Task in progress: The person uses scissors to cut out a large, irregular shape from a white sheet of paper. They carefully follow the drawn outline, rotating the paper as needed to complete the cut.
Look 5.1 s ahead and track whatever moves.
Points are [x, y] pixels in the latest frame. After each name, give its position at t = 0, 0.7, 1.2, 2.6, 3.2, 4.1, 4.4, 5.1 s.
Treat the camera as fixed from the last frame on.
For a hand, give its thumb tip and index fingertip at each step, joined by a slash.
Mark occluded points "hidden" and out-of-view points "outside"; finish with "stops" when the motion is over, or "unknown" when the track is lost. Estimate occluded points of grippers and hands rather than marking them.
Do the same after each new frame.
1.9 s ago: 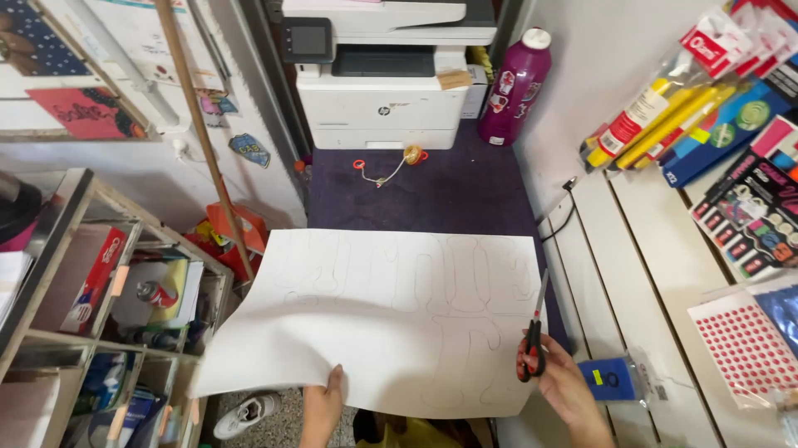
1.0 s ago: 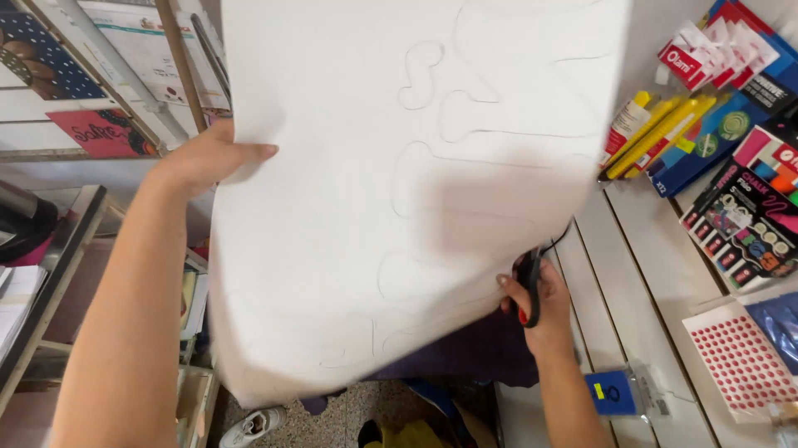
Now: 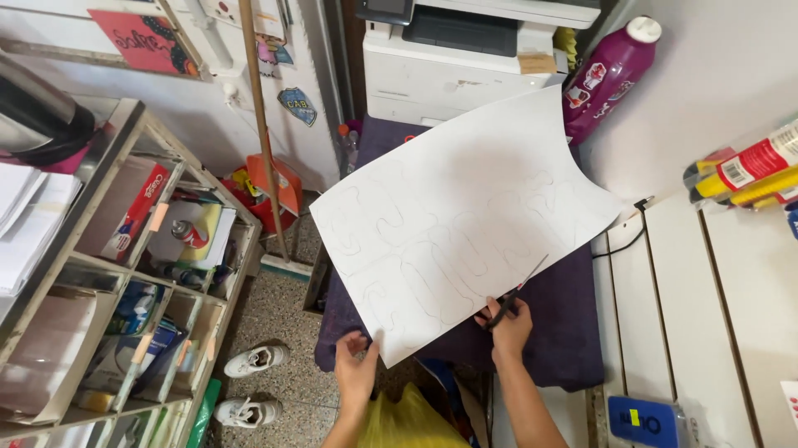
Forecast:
black and red scissors: [511, 296] [503, 390] [483, 388] [466, 359] [464, 364] [463, 349] [459, 344] [457, 343]
left hand: [377, 336]/[360, 334] [404, 354]/[403, 357] [416, 333]/[399, 328] [421, 342]/[403, 335] stops
right hand: [488, 297]/[502, 297] [494, 408]/[496, 410] [475, 405]/[477, 408] [454, 375]/[463, 381] [448, 378]/[459, 381] [457, 372]/[467, 372] [452, 367]/[461, 368] [446, 365]/[457, 364]

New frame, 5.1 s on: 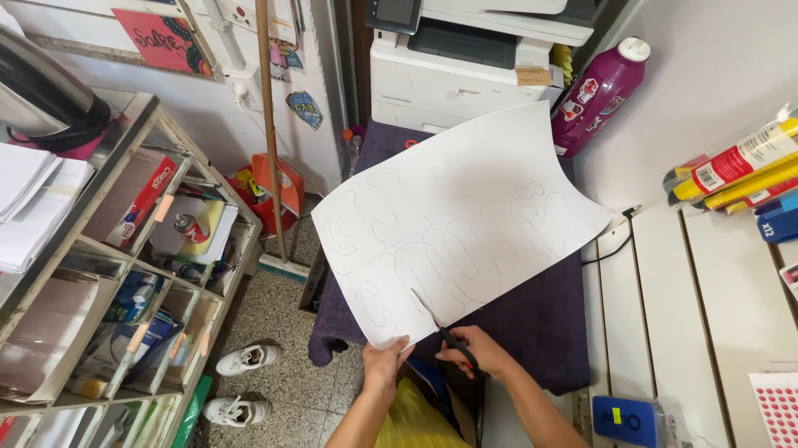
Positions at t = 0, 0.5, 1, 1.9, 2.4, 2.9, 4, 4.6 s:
black and red scissors: [446, 335] [443, 336] [442, 338] [440, 341] [438, 342] [433, 337] [421, 315] [431, 301]
left hand: [407, 337]/[392, 329] [407, 340]/[394, 331] [406, 343]/[392, 335] [408, 352]/[396, 339] [405, 357]/[393, 343] [404, 358]/[391, 345] [397, 361]/[385, 350] [391, 362]/[381, 350]
right hand: [435, 355]/[446, 354] [429, 354]/[439, 354] [424, 349]/[435, 351] [418, 343]/[421, 348] [415, 342]/[416, 345] [411, 336]/[410, 339] [412, 327]/[419, 334] [424, 319]/[433, 320]

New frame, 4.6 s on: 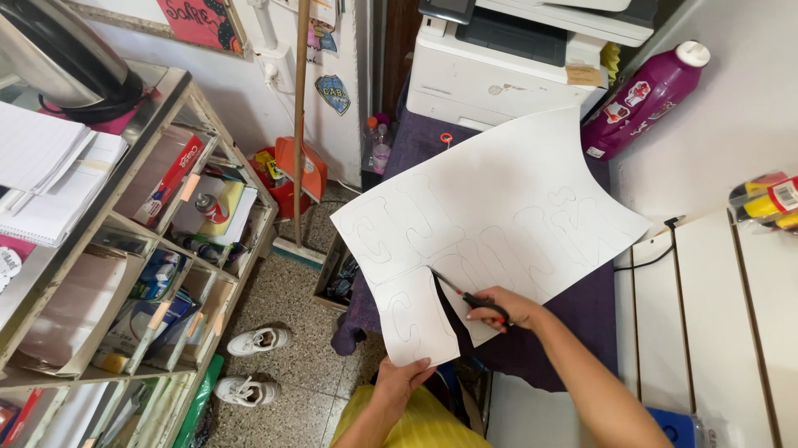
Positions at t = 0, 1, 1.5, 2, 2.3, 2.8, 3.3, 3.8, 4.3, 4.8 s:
large white paper sheet with drawn letters: [486, 224] [482, 224] [492, 217] [493, 204] [494, 200] [504, 197] [551, 178] [539, 164] [553, 151] [545, 185]
black and red scissors: [473, 300] [463, 292] [469, 277] [468, 257] [465, 255] [498, 249] [556, 262] [572, 272] [578, 266] [575, 254]
left hand: [428, 358]/[415, 345] [424, 361]/[410, 352] [430, 364]/[413, 354] [434, 364]/[417, 356] [436, 371]/[420, 357] [380, 288]/[376, 267] [467, 212]/[467, 147] [499, 159]/[569, 73] [502, 172]/[586, 89] [514, 184]/[560, 111]
right hand: [464, 318]/[473, 319] [458, 311]/[465, 311] [474, 302]/[479, 295] [482, 273]/[480, 267] [479, 273]/[477, 264] [501, 271]/[503, 265] [554, 288]/[554, 278] [557, 306]/[563, 289] [556, 294]/[570, 286] [579, 277]/[573, 273]

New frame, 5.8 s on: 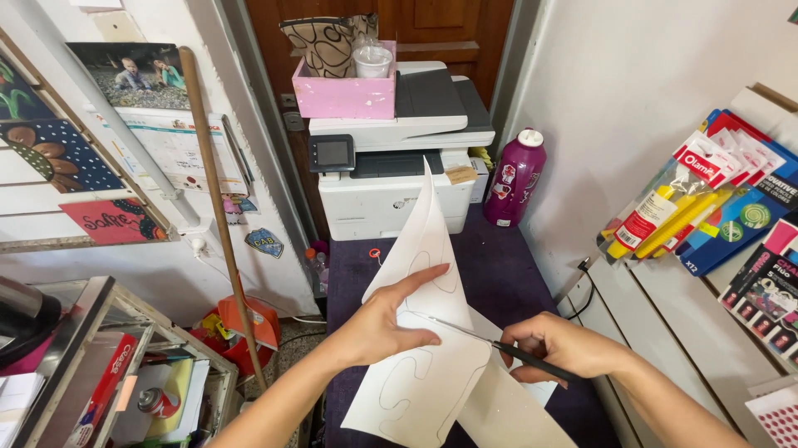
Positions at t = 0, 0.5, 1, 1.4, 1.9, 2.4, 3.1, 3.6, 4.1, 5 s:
large white paper sheet with drawn letters: [459, 321] [460, 332] [461, 335] [463, 333] [463, 337] [463, 347] [433, 361] [442, 332] [443, 340] [469, 357]
black and red scissors: [501, 346] [500, 354] [497, 350] [496, 353] [486, 356] [472, 362] [507, 327] [587, 334] [551, 323] [463, 322]
small white paper piece with drawn letter: hidden hidden hidden hidden hidden hidden [342, 421] [286, 420] [327, 333] [394, 329]
left hand: [439, 342]/[446, 267] [443, 352]/[446, 274] [445, 357]/[450, 276] [447, 357]/[451, 276] [439, 357]/[442, 286] [425, 367]/[435, 289] [350, 385]/[351, 304] [288, 379]/[281, 295] [320, 334]/[306, 257] [394, 371]/[381, 339]
right hand: [509, 378]/[512, 371] [499, 386]/[505, 375] [498, 383]/[498, 374] [495, 386]/[494, 376] [491, 389]/[491, 380] [474, 396]/[486, 388] [493, 343]/[515, 324] [570, 352]/[587, 339] [541, 343]/[559, 320] [433, 338]/[449, 306]

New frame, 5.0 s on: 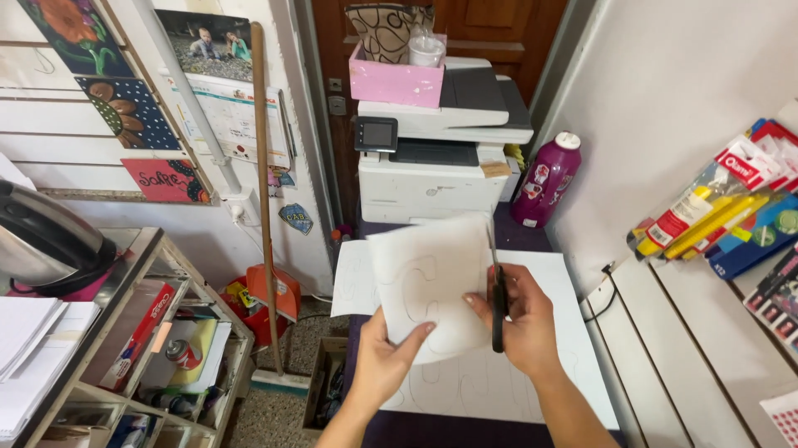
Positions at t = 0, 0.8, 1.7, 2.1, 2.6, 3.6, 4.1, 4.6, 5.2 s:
black and red scissors: [497, 289] [479, 348] [489, 338] [487, 333] [485, 338] [485, 352] [488, 358] [498, 362] [499, 362]
small white paper piece with drawn letter: [433, 289] [378, 277] [388, 304] [386, 303] [378, 288] [379, 276] [402, 269] [411, 264] [432, 279]
left hand: [430, 326]/[420, 297] [411, 323]/[386, 300] [429, 345]/[408, 324] [426, 343]/[403, 321] [411, 332]/[389, 305] [397, 317]/[375, 290] [402, 307]/[372, 274] [403, 302]/[384, 269] [421, 313]/[401, 277]
right hand: [468, 300]/[485, 274] [462, 382]/[451, 360] [463, 368]/[469, 367] [462, 361]/[467, 362] [467, 365]/[471, 363] [469, 377]/[475, 372] [473, 382]/[481, 383] [486, 387]/[493, 384] [490, 398]/[490, 384]

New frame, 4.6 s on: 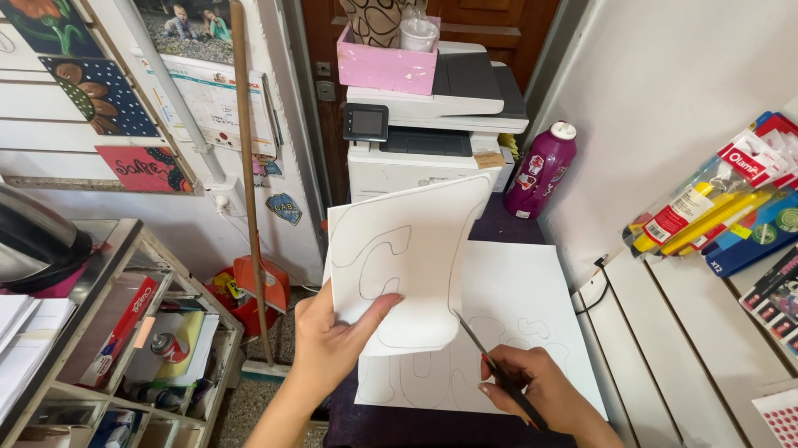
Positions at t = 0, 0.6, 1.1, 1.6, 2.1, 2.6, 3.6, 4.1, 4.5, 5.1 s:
black and red scissors: [491, 362] [493, 364] [491, 358] [486, 357] [484, 358] [487, 361] [492, 374] [499, 388] [501, 394] [505, 405]
small white paper piece with drawn letter: [401, 264] [424, 280] [424, 279] [422, 282] [415, 282] [412, 295] [406, 301] [411, 303] [411, 306] [415, 315]
left hand: [393, 303]/[373, 268] [412, 315]/[392, 277] [411, 315]/[391, 278] [413, 316]/[397, 276] [411, 322]/[393, 287] [418, 332]/[393, 303] [421, 340]/[398, 314] [425, 343]/[404, 314] [425, 346]/[404, 317] [430, 355]/[409, 327]
right hand: [479, 388]/[486, 385] [483, 401]/[483, 386] [480, 389]/[489, 383] [476, 396]/[479, 381] [472, 394]/[473, 385] [470, 390]/[459, 373] [457, 386]/[453, 373] [458, 388]/[460, 378] [464, 391]/[457, 374] [474, 370]/[472, 397]

